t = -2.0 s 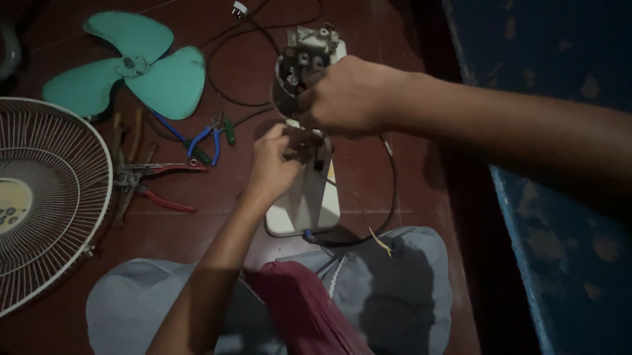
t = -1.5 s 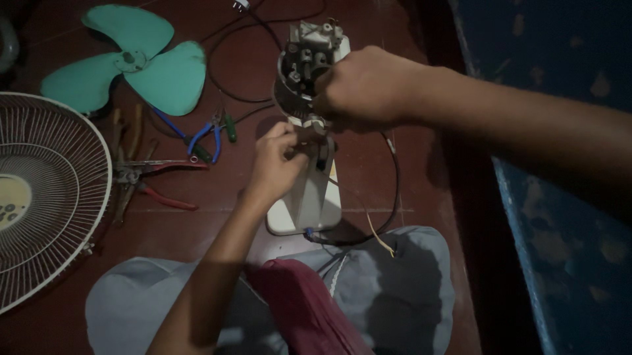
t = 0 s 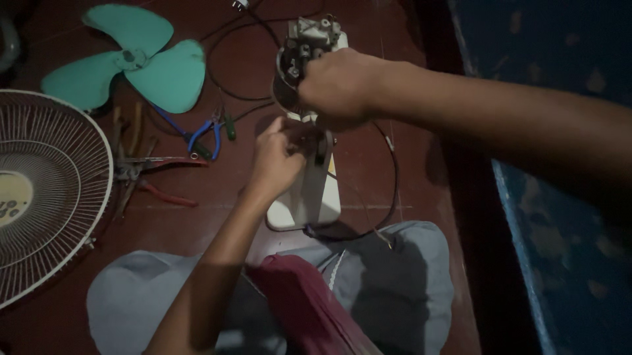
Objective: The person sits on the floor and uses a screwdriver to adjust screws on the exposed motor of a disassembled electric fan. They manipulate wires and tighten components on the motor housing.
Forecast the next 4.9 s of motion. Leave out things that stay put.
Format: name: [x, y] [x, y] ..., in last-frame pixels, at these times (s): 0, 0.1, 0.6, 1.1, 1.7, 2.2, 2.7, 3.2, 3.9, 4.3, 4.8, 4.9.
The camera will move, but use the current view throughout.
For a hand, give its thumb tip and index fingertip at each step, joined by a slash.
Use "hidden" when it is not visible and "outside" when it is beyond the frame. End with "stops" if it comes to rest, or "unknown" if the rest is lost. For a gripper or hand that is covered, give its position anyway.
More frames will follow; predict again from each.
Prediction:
green-handled screwdriver: hidden hidden [310, 109] [321, 109] [321, 113] [308, 107] [313, 105] [324, 98] [329, 109] [313, 111] [339, 91] [344, 93]
left hand: [301, 151]/[310, 128] [303, 148]/[310, 127] [309, 132]/[309, 128] [310, 135]/[309, 128] [327, 127]/[326, 118] [325, 125]/[325, 113] [323, 121]/[319, 111] [332, 121]/[332, 105] [317, 125]/[335, 113] [332, 124]/[325, 105] [310, 140]/[311, 121] [311, 144]/[313, 127]
right hand: [334, 112]/[337, 103] [330, 116]/[332, 102] [318, 124]/[313, 102] [332, 118]/[345, 109] [335, 119]/[326, 113] [319, 129]/[334, 103] [333, 113]/[311, 93] [329, 117]/[346, 99] [335, 123]/[340, 108] [319, 115]/[334, 101] [342, 106]/[344, 94] [345, 110]/[345, 100]

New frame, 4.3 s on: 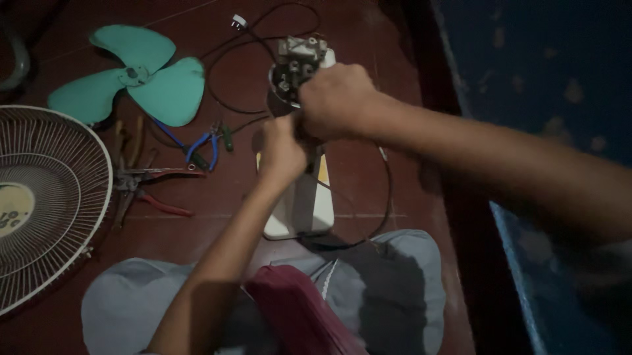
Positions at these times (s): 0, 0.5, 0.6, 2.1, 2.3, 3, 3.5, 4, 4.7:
green-handled screwdriver: [304, 120] [328, 101] [333, 102] hidden hidden [327, 114] [322, 117] [305, 116] [308, 113]
left hand: [322, 132]/[316, 115] [303, 147]/[303, 130] [303, 152]/[305, 135] [305, 144]/[305, 129] [295, 132]/[298, 125] [278, 144]/[282, 132] [294, 143]/[297, 129] [298, 133]/[304, 121] [307, 136]/[313, 126]
right hand: [310, 124]/[324, 111] [331, 115]/[334, 104] [334, 119]/[335, 109] [318, 108]/[320, 99] [311, 112]/[314, 97] [332, 113]/[322, 101] [345, 113]/[315, 105] [304, 138]/[311, 110] [314, 109]/[302, 103]

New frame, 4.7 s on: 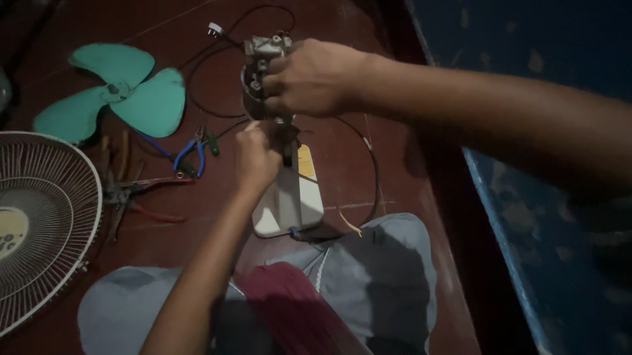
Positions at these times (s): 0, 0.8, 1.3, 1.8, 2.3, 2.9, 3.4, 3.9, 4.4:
green-handled screwdriver: [278, 112] [278, 110] [280, 111] [275, 109] [285, 103] [283, 106] [285, 110] [307, 115] [309, 117]
left hand: [282, 135]/[288, 125] [278, 125]/[284, 110] [276, 130]/[282, 113] [280, 124]/[286, 112] [291, 124]/[297, 111] [280, 127]/[289, 112] [285, 125]/[288, 113] [297, 126]/[299, 113] [305, 164]/[296, 136]
right hand: [284, 108]/[272, 103] [286, 127]/[296, 90] [290, 119]/[307, 98] [283, 108]/[267, 98] [280, 116]/[314, 105] [282, 130]/[308, 106] [294, 119]/[298, 101] [306, 124]/[328, 116] [315, 125]/[317, 112]

